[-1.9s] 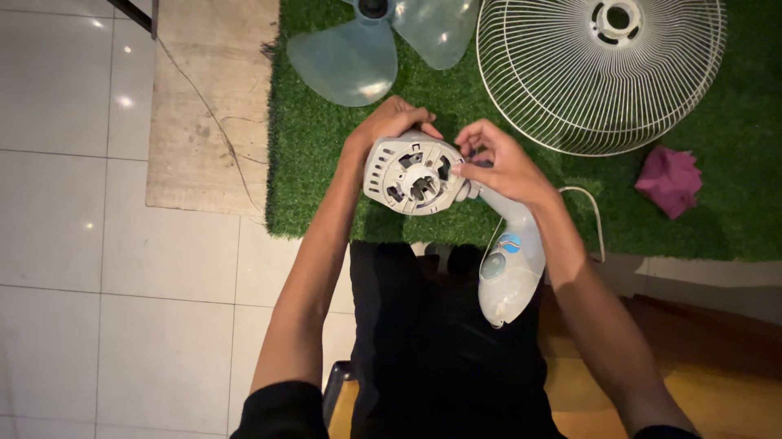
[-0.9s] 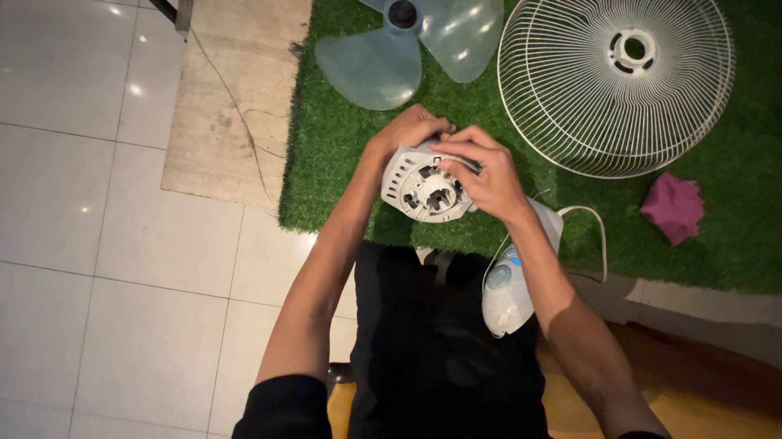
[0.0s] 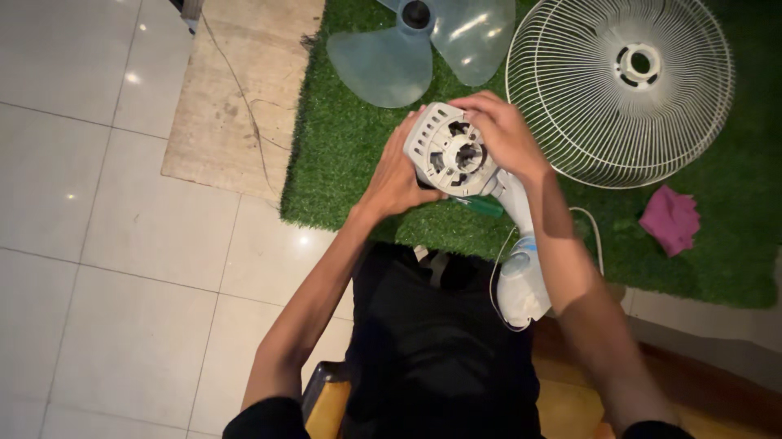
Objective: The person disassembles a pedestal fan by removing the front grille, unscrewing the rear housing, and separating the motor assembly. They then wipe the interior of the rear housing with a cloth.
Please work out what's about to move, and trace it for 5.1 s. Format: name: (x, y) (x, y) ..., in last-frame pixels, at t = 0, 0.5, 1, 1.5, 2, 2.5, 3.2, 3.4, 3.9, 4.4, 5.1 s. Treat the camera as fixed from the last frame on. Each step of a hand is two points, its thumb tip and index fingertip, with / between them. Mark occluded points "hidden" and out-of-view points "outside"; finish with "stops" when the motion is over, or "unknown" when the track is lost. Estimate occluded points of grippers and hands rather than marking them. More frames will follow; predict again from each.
white slotted front motor cover: (452, 150) (451, 145) (450, 145) (453, 144) (457, 139) (456, 136) (452, 140) (451, 139) (452, 143) (450, 143) (453, 131)
white cup-shaped rear motor housing: (425, 174) (429, 163) (425, 163) (425, 163) (427, 166) (435, 173) (445, 188) (443, 186) (453, 192) stops
fan motor assembly with white neck and base: (516, 205) (515, 212) (508, 200) (509, 200) (512, 199) (520, 213) (547, 243) (551, 240) (552, 238) (553, 235) (533, 243)
left hand: (444, 198)/(423, 113) (446, 190)/(428, 112) (445, 188)/(423, 107) (447, 187)/(423, 105) (447, 187)/(424, 105) (448, 189)/(429, 108) (457, 192)/(431, 112) (453, 179)/(425, 113) (441, 155)/(428, 118) (435, 151)/(416, 114) (435, 134)/(432, 119)
right hand: (468, 115)/(452, 110) (413, 118)/(454, 94) (424, 118)/(448, 99) (432, 120)/(446, 103) (450, 91)/(452, 88) (494, 147)/(496, 129) (485, 147)/(495, 151) (485, 146)/(494, 148) (488, 150)/(497, 149) (488, 149)/(496, 146) (498, 126)/(500, 120)

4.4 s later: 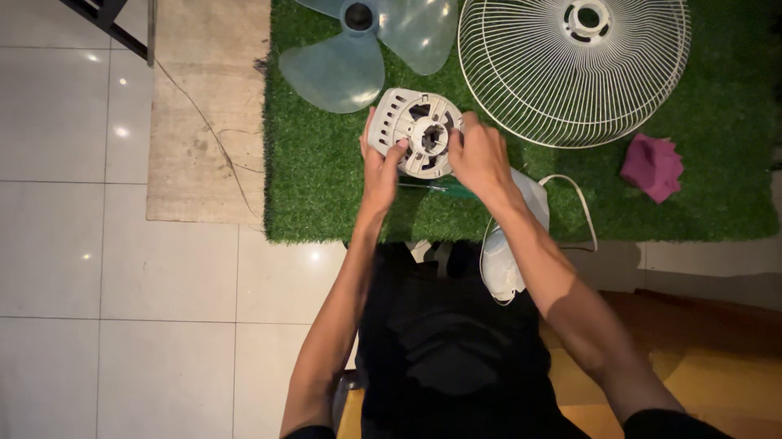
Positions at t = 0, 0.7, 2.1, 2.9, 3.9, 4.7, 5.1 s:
white slotted front motor cover: (417, 133) (416, 121) (340, 161) (344, 181) (294, 165) (349, 157) (351, 157)
fan motor assembly with white neck and base: (525, 201) (504, 212) stops
left hand: (403, 143)/(378, 112) (398, 127)/(394, 113) (335, 175)/(339, 163) (384, 210)/(334, 172) (288, 182)/(302, 173) (381, 202)/(355, 170) (366, 207)/(353, 184)
right hand: (454, 131)/(461, 127) (455, 107)/(458, 100) (416, 143)/(385, 112) (377, 150)/(343, 130) (375, 148)/(345, 128) (387, 156)/(363, 156) (386, 148)/(362, 146)

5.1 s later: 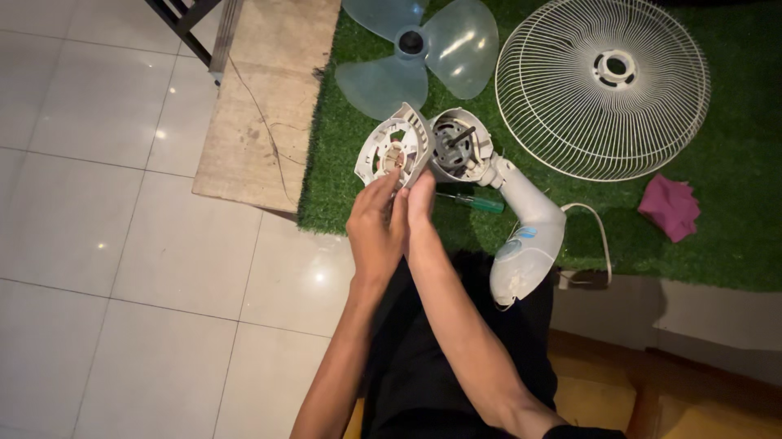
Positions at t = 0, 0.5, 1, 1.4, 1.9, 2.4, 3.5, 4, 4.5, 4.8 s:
white slotted front motor cover: (396, 145) (386, 152) (375, 145) (376, 151) (373, 149) (353, 167) (343, 150) (347, 159) (356, 169) (360, 175)
left hand: (402, 192)/(394, 169) (396, 190)/(387, 160) (368, 178)/(354, 150) (389, 191)/(369, 156) (377, 183)/(365, 155) (325, 173)/(321, 157) (328, 168)/(318, 151) (332, 166)/(326, 153) (333, 168)/(332, 157) (337, 169)/(337, 158)
right hand: (418, 158)/(397, 154) (410, 162)/(392, 162) (399, 162)/(382, 154) (399, 164)/(381, 162) (394, 165)/(376, 169) (400, 171)/(393, 163) (351, 174)/(346, 154) (355, 173)/(349, 161) (359, 180)/(356, 173) (359, 180)/(359, 172)

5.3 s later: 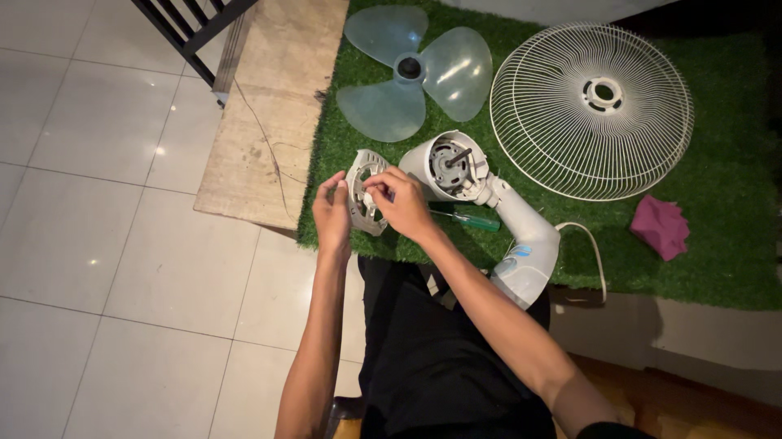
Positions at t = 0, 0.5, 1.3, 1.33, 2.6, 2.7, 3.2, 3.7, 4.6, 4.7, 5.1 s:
white cup-shaped rear motor housing: (440, 167) (440, 167) (440, 167) (440, 167) (440, 167) (440, 167) (454, 165) (457, 166) (446, 172) (444, 171) (438, 163)
fan motor assembly with white neck and base: (523, 218) (523, 218) (523, 218) (523, 218) (523, 218) (523, 218) (533, 226) (534, 226) (546, 224) (551, 223) (587, 229)
left hand: (342, 183)/(344, 173) (346, 182)/(347, 173) (358, 188)/(357, 176) (357, 188)/(356, 176) (382, 183)/(364, 166) (403, 179)/(385, 158) (443, 172)/(424, 144) (441, 177)/(422, 147) (420, 184)/(405, 153) (418, 185)/(404, 153) (413, 172)/(401, 146)
right hand: (370, 189)/(367, 184) (369, 193)/(371, 184) (380, 195)/(384, 191) (383, 191)/(385, 190) (502, 179)/(490, 188) (505, 180)/(494, 182) (485, 211)/(493, 173) (484, 214)/(498, 182) (501, 204)/(499, 181) (510, 207)/(507, 177) (550, 198)/(563, 167)

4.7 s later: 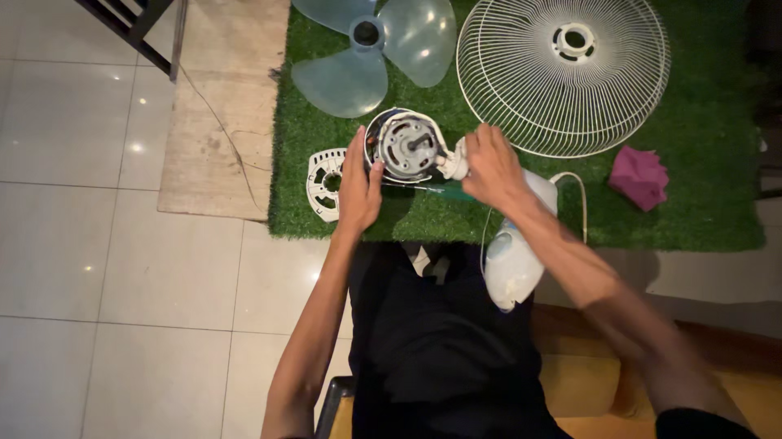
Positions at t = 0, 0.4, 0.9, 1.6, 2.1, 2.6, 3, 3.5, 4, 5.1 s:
white cup-shaped rear motor housing: (402, 146) (396, 137) (408, 133) (376, 140) stops
fan motor assembly with white neck and base: (513, 191) (545, 194) (608, 190) (486, 186) (302, 126) (266, 102) (277, 95) (297, 90) (256, 73) (223, 66)
left hand: (380, 162)/(361, 130) (373, 149)/(358, 122) (400, 146)/(359, 114) (376, 163)/(359, 132) (311, 201)/(333, 156) (275, 183)/(300, 143) (284, 173)/(305, 144) (351, 169)/(356, 165) (190, 205)/(194, 202) (189, 139)/(235, 143)
right hand: (480, 174)/(474, 143) (517, 161)/(528, 127) (615, 109)/(654, 81) (462, 87)/(484, 79) (223, 27)/(248, 16) (203, 42)/(223, 47) (224, 37)/(241, 47) (244, 27)/(254, 35) outside outside

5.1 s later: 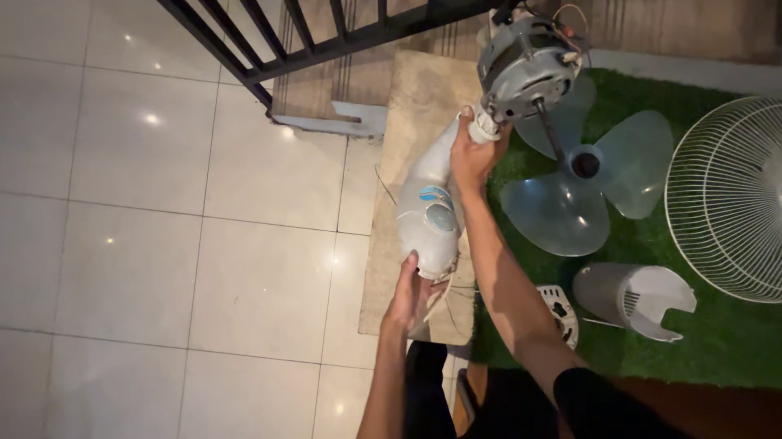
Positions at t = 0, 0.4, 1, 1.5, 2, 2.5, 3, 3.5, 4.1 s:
white cup-shaped rear motor housing: (635, 300) (635, 300) (635, 300) (635, 300) (635, 300) (635, 300) (635, 300) (635, 300) (661, 294)
fan motor assembly with white neck and base: (440, 165) (439, 155) (425, 176) (428, 175) (428, 167) (418, 167) (447, 142) stops
small dark screws: hidden hidden hidden hidden hidden (522, 227) (669, 289) (688, 278) (647, 274)
left hand: (410, 255)/(432, 244) (403, 236)/(406, 228) (412, 249)/(386, 230) (414, 245)/(386, 224) (417, 245)/(388, 220) (442, 259)/(419, 233) (569, 257)/(555, 227) (586, 250)/(578, 229) (590, 257)/(578, 237)
right hand: (467, 110)/(488, 102) (463, 111)/(492, 103) (420, 153)/(435, 143) (428, 159)/(437, 149) (463, 183)/(473, 172) (531, 228)/(515, 197) (674, 293)/(658, 262) (692, 280)/(679, 264) (654, 278)/(638, 259)

